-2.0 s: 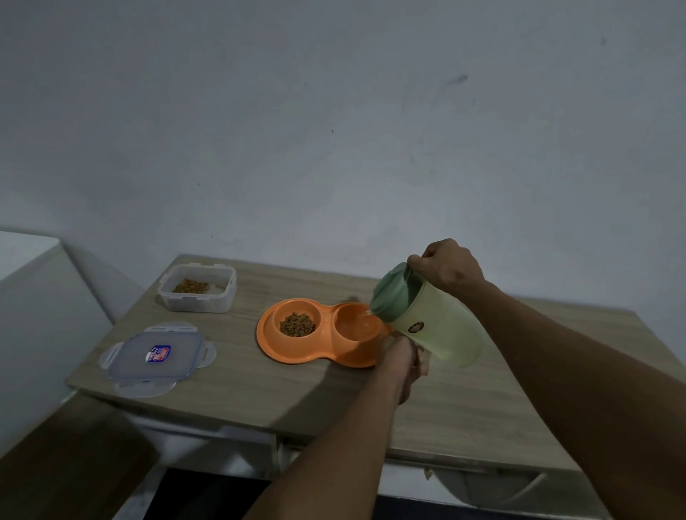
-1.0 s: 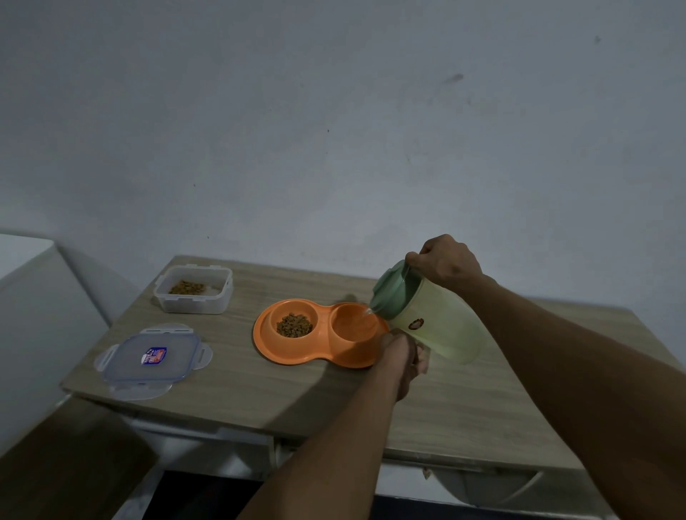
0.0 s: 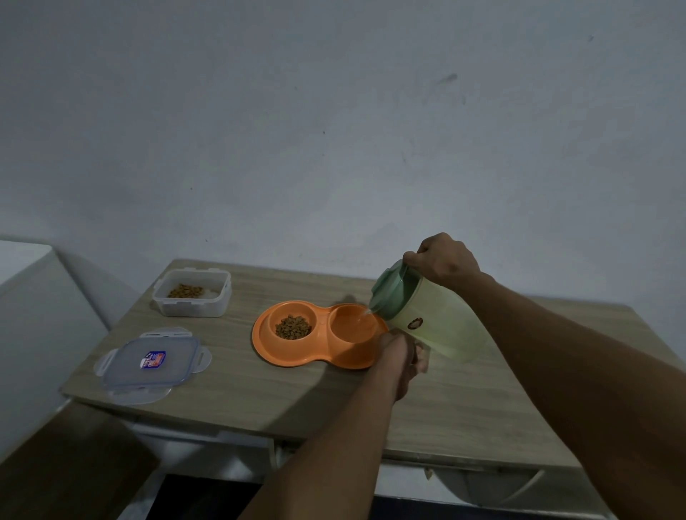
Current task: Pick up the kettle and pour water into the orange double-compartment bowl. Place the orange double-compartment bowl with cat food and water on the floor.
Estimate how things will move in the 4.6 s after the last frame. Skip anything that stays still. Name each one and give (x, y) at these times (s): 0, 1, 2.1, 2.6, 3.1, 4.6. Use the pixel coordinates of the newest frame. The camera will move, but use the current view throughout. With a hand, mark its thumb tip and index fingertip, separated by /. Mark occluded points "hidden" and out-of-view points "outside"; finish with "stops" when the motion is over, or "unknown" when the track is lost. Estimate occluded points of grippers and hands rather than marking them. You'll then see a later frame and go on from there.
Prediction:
translucent green pitcher with green lid: (431, 313) (419, 316) (447, 306) stops
orange double-compartment pet bowl: (320, 335) (320, 335) (320, 335) (320, 335) (320, 335) (351, 375)
left hand: (408, 350)/(420, 335) (400, 342)/(408, 327) (445, 283)/(444, 277) (423, 292)/(421, 300) (302, 312)/(301, 310) (297, 370)/(279, 381)
right hand: (407, 255)/(417, 266) (440, 264)/(445, 283) (491, 287)/(477, 308) (506, 328)/(490, 340) (393, 324)/(398, 335) (404, 355)/(414, 347)

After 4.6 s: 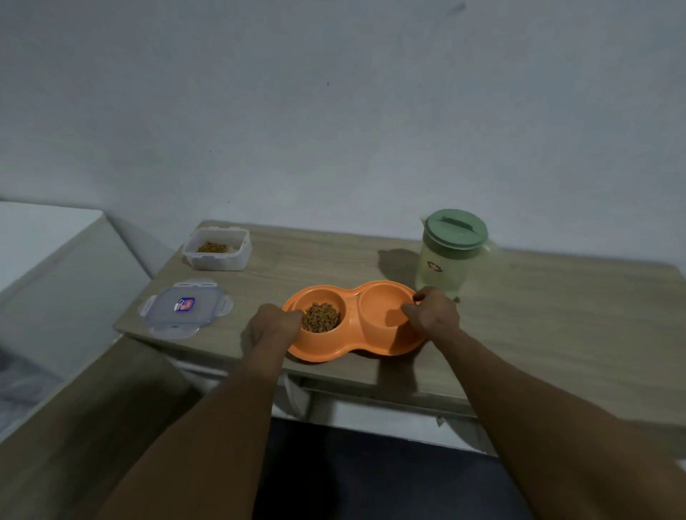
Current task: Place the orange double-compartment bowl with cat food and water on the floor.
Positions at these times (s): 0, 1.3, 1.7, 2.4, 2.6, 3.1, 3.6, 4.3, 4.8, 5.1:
orange double-compartment pet bowl: (353, 319) outside hidden outside outside outside outside outside outside outside
left hand: (301, 312)/(287, 322) outside outside outside outside outside outside (658, 472)/(662, 479) (640, 467)/(638, 471) (640, 465)/(629, 474)
right hand: (403, 303)/(415, 297) outside unknown

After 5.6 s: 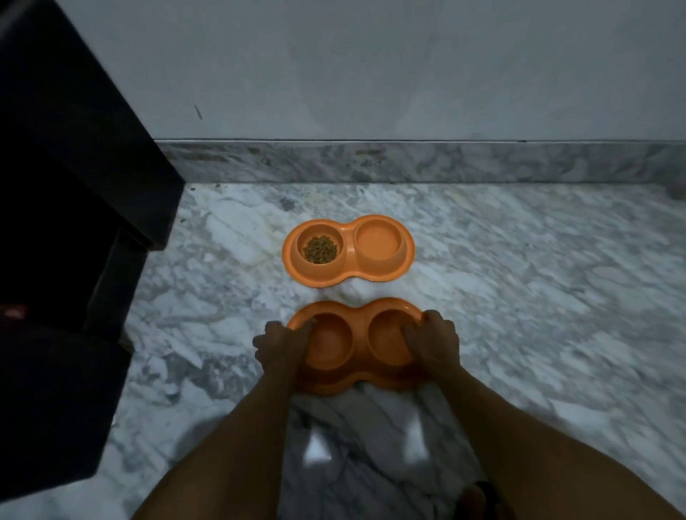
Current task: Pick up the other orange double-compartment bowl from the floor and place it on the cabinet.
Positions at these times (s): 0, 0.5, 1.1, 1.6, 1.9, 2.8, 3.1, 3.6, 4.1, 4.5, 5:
orange double-compartment pet bowl: (359, 344) (361, 323) hidden hidden hidden hidden hidden hidden hidden hidden hidden
left hand: (313, 320)/(280, 328) (299, 325)/(286, 322) unknown
right hand: (403, 324)/(420, 322) (420, 322)/(428, 302) unknown

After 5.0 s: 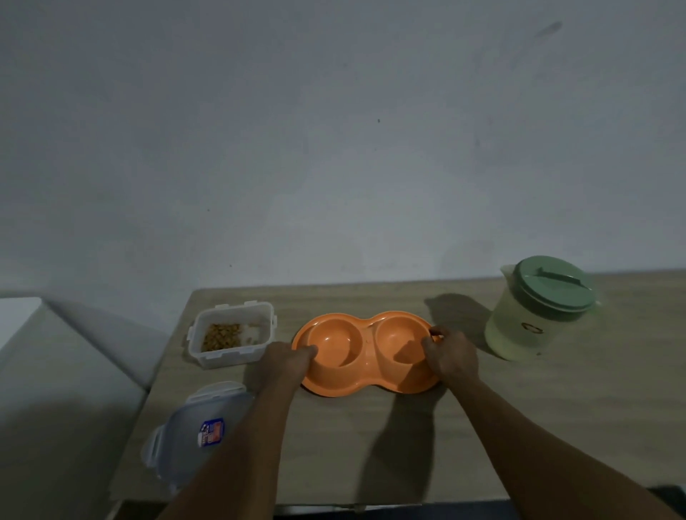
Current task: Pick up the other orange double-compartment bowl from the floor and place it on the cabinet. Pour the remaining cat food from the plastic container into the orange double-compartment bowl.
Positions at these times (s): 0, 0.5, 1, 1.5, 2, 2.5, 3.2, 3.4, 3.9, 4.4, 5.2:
clear plastic food container: (232, 333) (232, 333) (232, 333) (238, 332) (253, 315) (343, 309) (363, 307) (364, 308) (381, 311) (373, 306) (368, 298)
left hand: (314, 344)/(301, 358) (316, 340)/(303, 363) (245, 347)/(228, 359) (186, 340)/(182, 347) (205, 323)/(206, 329) (298, 331)/(303, 338) (310, 362)/(301, 353) (319, 370)/(308, 350) (332, 388)/(302, 355) (325, 390)/(300, 352) (325, 391)/(299, 351)
right hand: (426, 337)/(430, 329) (422, 332)/(433, 327) (382, 319)/(385, 318) (268, 325)/(274, 332) (282, 317)/(283, 324) (355, 297)/(364, 303) (372, 293)/(395, 293) (374, 296)/(399, 293) (387, 301)/(409, 298) (373, 292)/(400, 286) (364, 285)/(401, 268)

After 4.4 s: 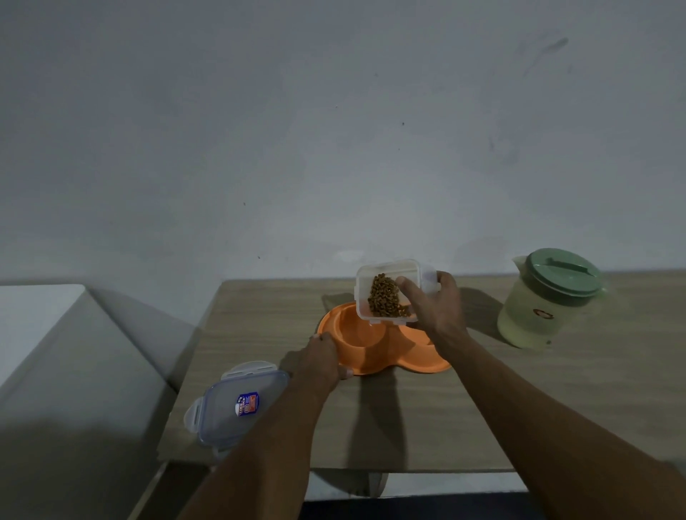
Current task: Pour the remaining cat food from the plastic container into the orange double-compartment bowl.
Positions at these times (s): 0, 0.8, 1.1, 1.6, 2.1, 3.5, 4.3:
left hand: (352, 368)/(327, 335) (352, 369)/(326, 335) (352, 369)/(325, 335) (353, 372)/(328, 338) (354, 371)/(327, 337) (351, 369)/(325, 337) (341, 330)/(330, 318)
right hand: (399, 277)/(421, 274) (391, 270)/(423, 257) (396, 264)/(426, 257) (391, 272)/(423, 262) (394, 269)/(427, 263) (392, 277)/(428, 262) (431, 276)/(433, 297)

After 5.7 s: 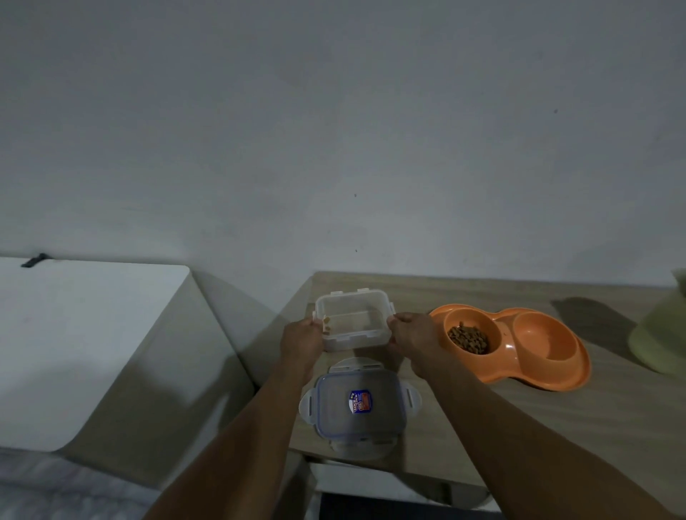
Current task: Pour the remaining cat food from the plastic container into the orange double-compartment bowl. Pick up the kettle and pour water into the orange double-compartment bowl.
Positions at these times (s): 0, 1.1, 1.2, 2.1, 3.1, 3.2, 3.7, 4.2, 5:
translucent green pitcher with green lid: (665, 332) (665, 332) (665, 332) (636, 317) (620, 303) (616, 298) (618, 320) (614, 338) (616, 325)
left hand: (320, 324)/(330, 323) (469, 273)/(482, 294) (514, 276)/(520, 285) outside (671, 291)/outside (666, 306)/outside (683, 382)/outside (666, 391)/(677, 376) (666, 384)/(682, 372)
right hand: (390, 319)/(385, 324) (595, 306)/(591, 324) (658, 326)/(654, 323) outside outside outside outside (681, 281)/outside (666, 264)/outside

